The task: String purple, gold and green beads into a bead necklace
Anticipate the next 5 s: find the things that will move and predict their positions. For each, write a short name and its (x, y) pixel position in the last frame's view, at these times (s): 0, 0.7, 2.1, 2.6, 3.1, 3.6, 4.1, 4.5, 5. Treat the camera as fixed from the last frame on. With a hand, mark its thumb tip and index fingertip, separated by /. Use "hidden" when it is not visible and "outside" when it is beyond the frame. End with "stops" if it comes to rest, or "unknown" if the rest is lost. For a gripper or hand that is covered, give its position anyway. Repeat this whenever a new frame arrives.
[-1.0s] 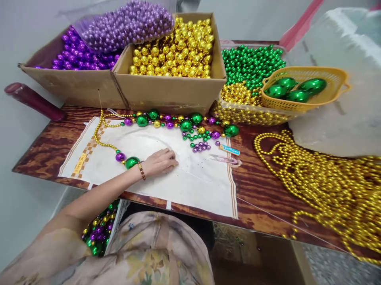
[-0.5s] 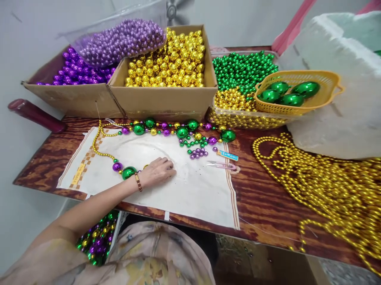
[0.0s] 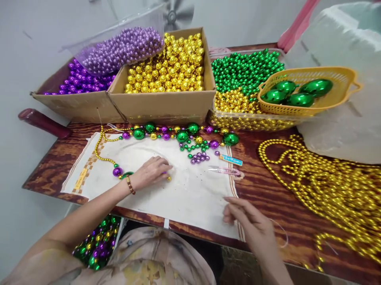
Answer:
long beading needle with thread: (218, 194) (212, 196) (217, 169) (191, 181) (191, 182) (193, 188) (191, 190) (190, 191) (187, 186)
large green bead: (273, 97) (286, 93) (196, 177) (181, 147) (183, 152) (188, 164) (186, 166) (185, 168) (182, 161)
left hand: (168, 175)/(172, 169) (287, 93)/(282, 91) (196, 186)/(200, 169) (176, 144)/(181, 136) (177, 148)/(182, 140) (182, 168)/(187, 149) (177, 176)/(182, 151) (176, 175)/(183, 151) (177, 164)/(183, 146)
right hand: (233, 204)/(229, 200) (222, 211)/(210, 209) (210, 188)/(209, 184) (196, 205)/(192, 203) (194, 201)/(190, 200) (194, 197)/(189, 196) (192, 197)/(187, 198) (191, 199)/(185, 200) (188, 195)/(183, 197)

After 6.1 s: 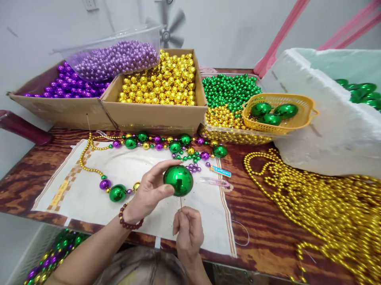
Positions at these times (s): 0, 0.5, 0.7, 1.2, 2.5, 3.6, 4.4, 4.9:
long beading needle with thread: (181, 203) (175, 196) (174, 198) (177, 207) (182, 205) (199, 195) (216, 201) (227, 204)
large green bead: (178, 180) (175, 174) (171, 171) (177, 183) (181, 180) (172, 161) (170, 160) (169, 159)
large green bead: (271, 120) (271, 120) (271, 120) (271, 120) (271, 120) (271, 120) (226, 159) (196, 184)
left hand: (172, 186)/(179, 163) (178, 183)/(178, 160) (174, 178)/(174, 157) (179, 200)/(178, 168) (182, 188)/(180, 165) (172, 166)/(178, 158) (290, 124)/(275, 115) (193, 190)/(208, 184)
right hand: (182, 212)/(176, 216) (177, 209)/(172, 209) (177, 215)/(172, 215) (179, 212)/(174, 213) (182, 218)/(177, 218) (205, 220)/(198, 220) unknown

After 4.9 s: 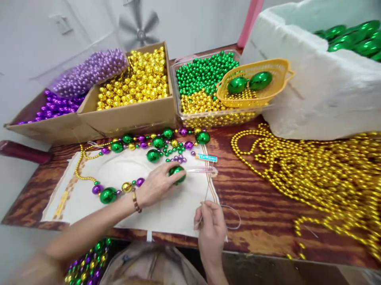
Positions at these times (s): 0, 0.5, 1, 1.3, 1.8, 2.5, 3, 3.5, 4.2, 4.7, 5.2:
long beading needle with thread: (208, 188) (191, 184) (171, 175) (169, 183) (158, 189) (156, 191) (156, 194) (184, 173) (186, 172) (185, 174) (171, 180)
large green bead: (176, 173) (168, 190) (152, 189) (143, 176) (132, 159) (138, 170) (152, 181) (185, 187) (189, 188) (188, 188) (177, 193)
small light purple bead: hidden hidden hidden hidden hidden hidden hidden hidden hidden (173, 163) (156, 161)
left hand: (173, 180)/(186, 171) (175, 198)/(170, 179) (152, 199)/(151, 179) (141, 180)/(139, 167) (118, 158)/(126, 149) (125, 172)/(133, 159) (134, 183)/(140, 167) (167, 179)/(171, 169) (167, 161)/(170, 159) (173, 167)/(174, 166) (154, 158)/(158, 156)
right hand: (204, 203)/(202, 206) (188, 204)/(188, 207) (169, 188)/(170, 192) (169, 205)/(167, 208) (162, 210)/(161, 212) (157, 199)/(155, 203) (154, 196)/(151, 198) (183, 199)/(183, 203) (190, 202)/(188, 206) (190, 203)/(188, 207) (182, 207)/(181, 214)

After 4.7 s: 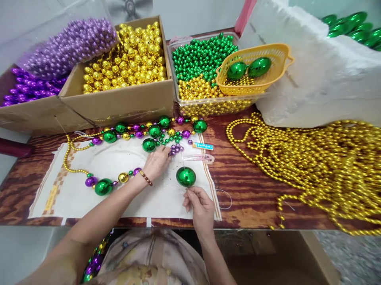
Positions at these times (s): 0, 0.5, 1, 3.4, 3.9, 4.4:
long beading needle with thread: (183, 163) (170, 169) (167, 170) hidden hidden hidden
large green bead: (186, 177) (175, 182) (174, 182) (150, 178) stops
small light purple bead: (170, 153) (154, 151) (150, 152) (161, 175) stops
left hand: (170, 156)/(171, 155) (152, 147)/(157, 146) (149, 150)/(152, 149) (129, 101)/(133, 102) (126, 87)/(124, 81) (122, 70)/(124, 63)
right hand: (189, 190)/(186, 194) (181, 195)/(180, 201) (179, 193)/(179, 200) unknown

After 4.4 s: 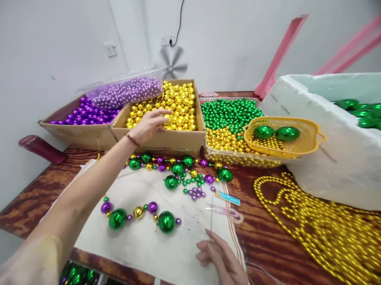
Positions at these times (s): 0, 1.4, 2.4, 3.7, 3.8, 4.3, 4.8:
long beading needle with thread: hidden (184, 226) (185, 228) (183, 221) (186, 225) (218, 216) (215, 217)
medium gold bead: (166, 119) (178, 194) (183, 205) (183, 209) (185, 211) (216, 236) (216, 238)
left hand: (169, 120)/(171, 115) (178, 194)/(178, 183) (181, 205)/(183, 193) (185, 215)/(184, 200) (188, 218)/(188, 202) (186, 194)/(186, 195) (188, 191)/(187, 194)

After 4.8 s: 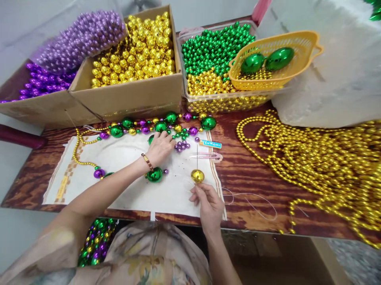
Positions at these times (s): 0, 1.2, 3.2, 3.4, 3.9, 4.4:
long beading needle with thread: (197, 160) (175, 172) (162, 153) (160, 150) (169, 155) (170, 157)
medium gold bead: (198, 176) (181, 184) (168, 166) (169, 168) (177, 174) (174, 173)
small green bead: hidden (160, 147) (165, 158) (164, 159) (173, 164) (172, 164)
medium purple bead: hidden hidden (95, 99) (140, 123) (151, 130) (158, 142)
left hand: (172, 145)/(173, 148) (159, 144)/(165, 143) (86, 93)/(98, 91) (134, 119)/(143, 117) (147, 123)/(156, 122) (155, 140)/(160, 133)
right hand: (196, 186)/(194, 188) (188, 197)/(184, 199) (168, 173)/(170, 178) (172, 178)/(170, 181) (181, 184)/(178, 187) (177, 180)/(175, 184)

